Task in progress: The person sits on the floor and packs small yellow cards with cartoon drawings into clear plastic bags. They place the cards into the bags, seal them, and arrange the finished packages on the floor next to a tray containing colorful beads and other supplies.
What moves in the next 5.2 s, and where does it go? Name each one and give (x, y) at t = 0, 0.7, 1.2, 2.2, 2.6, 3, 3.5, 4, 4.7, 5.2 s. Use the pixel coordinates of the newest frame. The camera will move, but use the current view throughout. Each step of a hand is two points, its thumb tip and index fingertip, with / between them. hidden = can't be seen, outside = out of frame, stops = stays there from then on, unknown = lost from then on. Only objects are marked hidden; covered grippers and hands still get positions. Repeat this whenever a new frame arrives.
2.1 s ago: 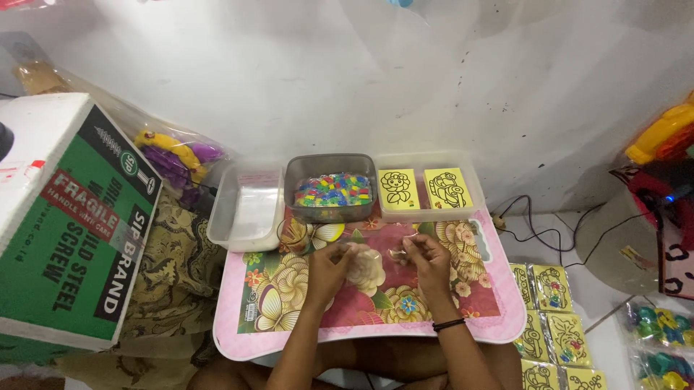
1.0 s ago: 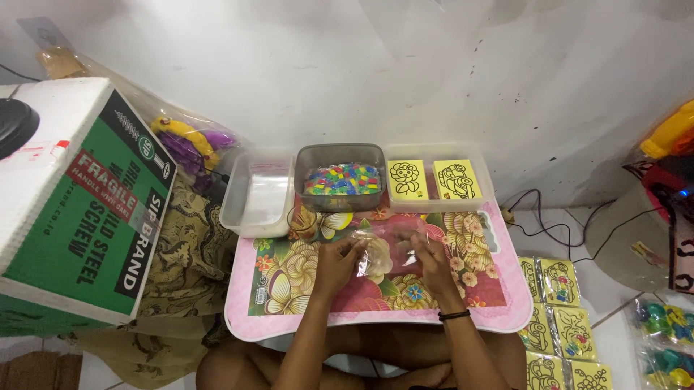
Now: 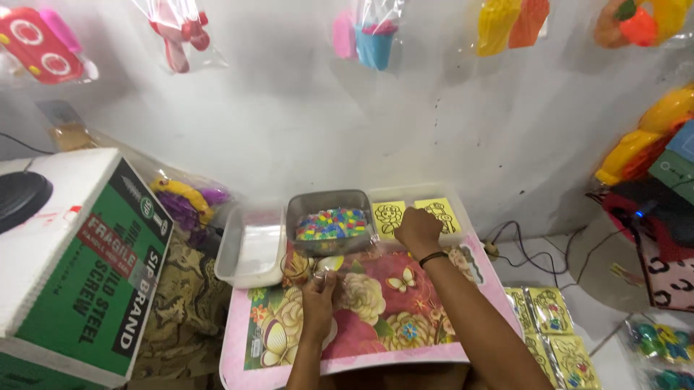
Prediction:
clear plastic bag: (349, 263) (357, 269) (357, 269) (358, 275) (363, 286) (363, 284) (371, 278) (370, 281) (371, 287) (369, 291)
yellow card with flower drawing: (389, 218) (399, 200) (391, 265) (414, 260) (399, 268) (397, 268) (378, 279) (364, 285) (361, 290) (356, 295)
left hand: (332, 273)/(342, 276) (333, 272)/(343, 279) (338, 275)/(343, 282) (347, 278)/(349, 291) (357, 285)/(356, 285) (360, 281)/(353, 294) (361, 289)/(359, 285) (357, 286)/(353, 276) (359, 291)/(351, 281) (365, 295)/(354, 279)
right hand: (401, 232)/(408, 226) (410, 212)/(419, 208) (398, 271)/(413, 245) (423, 264)/(446, 262) (417, 268)/(431, 261) (412, 269)/(427, 260) (406, 269)/(408, 268) (393, 283)/(392, 275) (386, 285)/(382, 269) (380, 292)/(377, 276)

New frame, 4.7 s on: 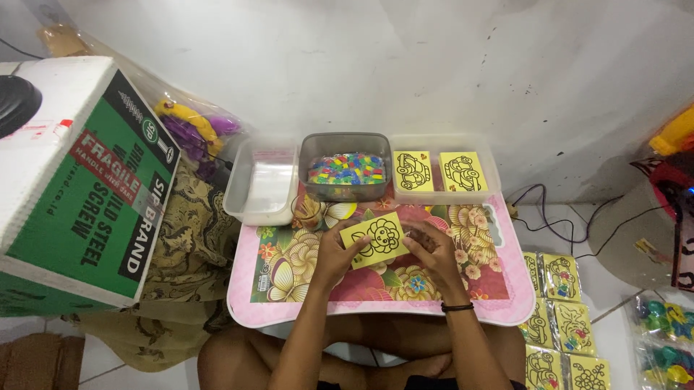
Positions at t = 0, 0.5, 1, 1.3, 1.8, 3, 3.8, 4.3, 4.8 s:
clear plastic bag: (386, 237) (383, 241) (390, 228) (389, 226) (381, 223) (373, 212) (381, 223) (384, 227) (386, 229)
yellow card with flower drawing: (375, 239) (370, 243) (377, 231) (377, 230) (370, 226) (360, 218) (369, 226) (372, 229) (373, 231)
small packet of colorful beads: hidden hidden hidden hidden hidden hidden (434, 206) (419, 214) (391, 215)
left hand: (373, 240)/(365, 229) (378, 244)/(368, 227) (371, 235)/(370, 231) (368, 233)/(368, 229) (362, 227)/(363, 232) (358, 216)/(360, 213) (369, 222)/(364, 232) (370, 225)/(366, 234) (371, 230)/(367, 237)
right hand: (402, 237)/(400, 220) (395, 243)/(393, 227) (405, 235)/(406, 220) (426, 226)/(422, 238) (441, 185)/(443, 183) (328, 169)/(318, 176) (448, 207)/(448, 204) (434, 212)/(432, 207) (403, 218)/(416, 209)

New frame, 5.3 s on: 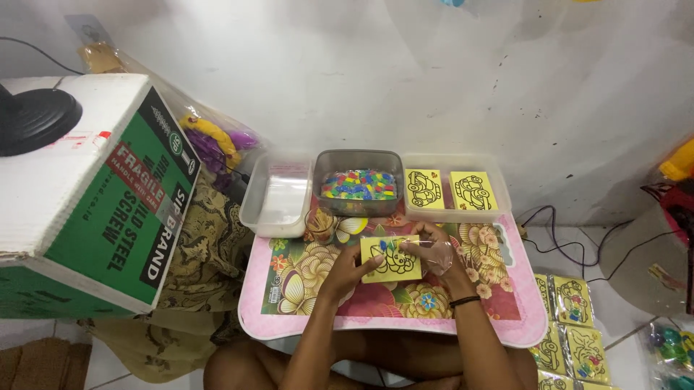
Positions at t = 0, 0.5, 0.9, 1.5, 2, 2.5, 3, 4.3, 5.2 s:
clear plastic bag: (403, 258) (399, 257) (403, 262) (401, 263) (391, 246) (383, 259) (378, 254) (396, 247) (398, 248)
yellow card with flower drawing: (390, 259) (389, 257) (391, 262) (390, 264) (379, 249) (380, 261) (376, 256) (384, 249) (386, 249)
small packet of colorful beads: (390, 246) (387, 246) (385, 246) (382, 246) (367, 236) hidden hidden (372, 236) (375, 235)
left hand: (388, 256)/(386, 257) (385, 251)/(385, 254) (388, 256)/(384, 266) (387, 254)/(386, 264) (383, 242)/(380, 254) (374, 245)/(371, 254) (375, 250)/(376, 233) (385, 241)/(385, 253) (386, 242)/(388, 252)
right hand: (400, 246)/(410, 238) (399, 253)/(400, 238) (399, 252)/(404, 246) (403, 244)/(408, 243) (462, 222)/(463, 219) (341, 233)/(325, 216) (332, 231)/(326, 230) (443, 234)/(445, 231) (445, 237)/(446, 231)

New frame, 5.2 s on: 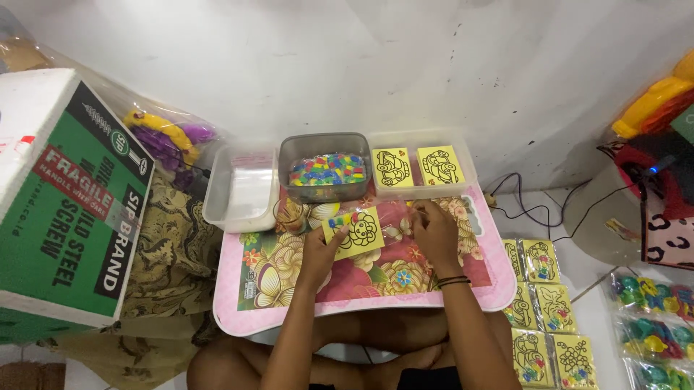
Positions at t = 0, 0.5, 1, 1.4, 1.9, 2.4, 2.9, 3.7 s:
thin wooden stick: (418, 210) (425, 210) (428, 210) (429, 209) (421, 212) (410, 213) (393, 217) hidden
right hand: (413, 214)/(413, 209) (423, 214)/(421, 203) (421, 210)/(421, 203) (426, 207)/(426, 203) (418, 211)/(418, 207) (420, 210)/(421, 203) (412, 209)/(409, 205) (377, 226)/(377, 222)

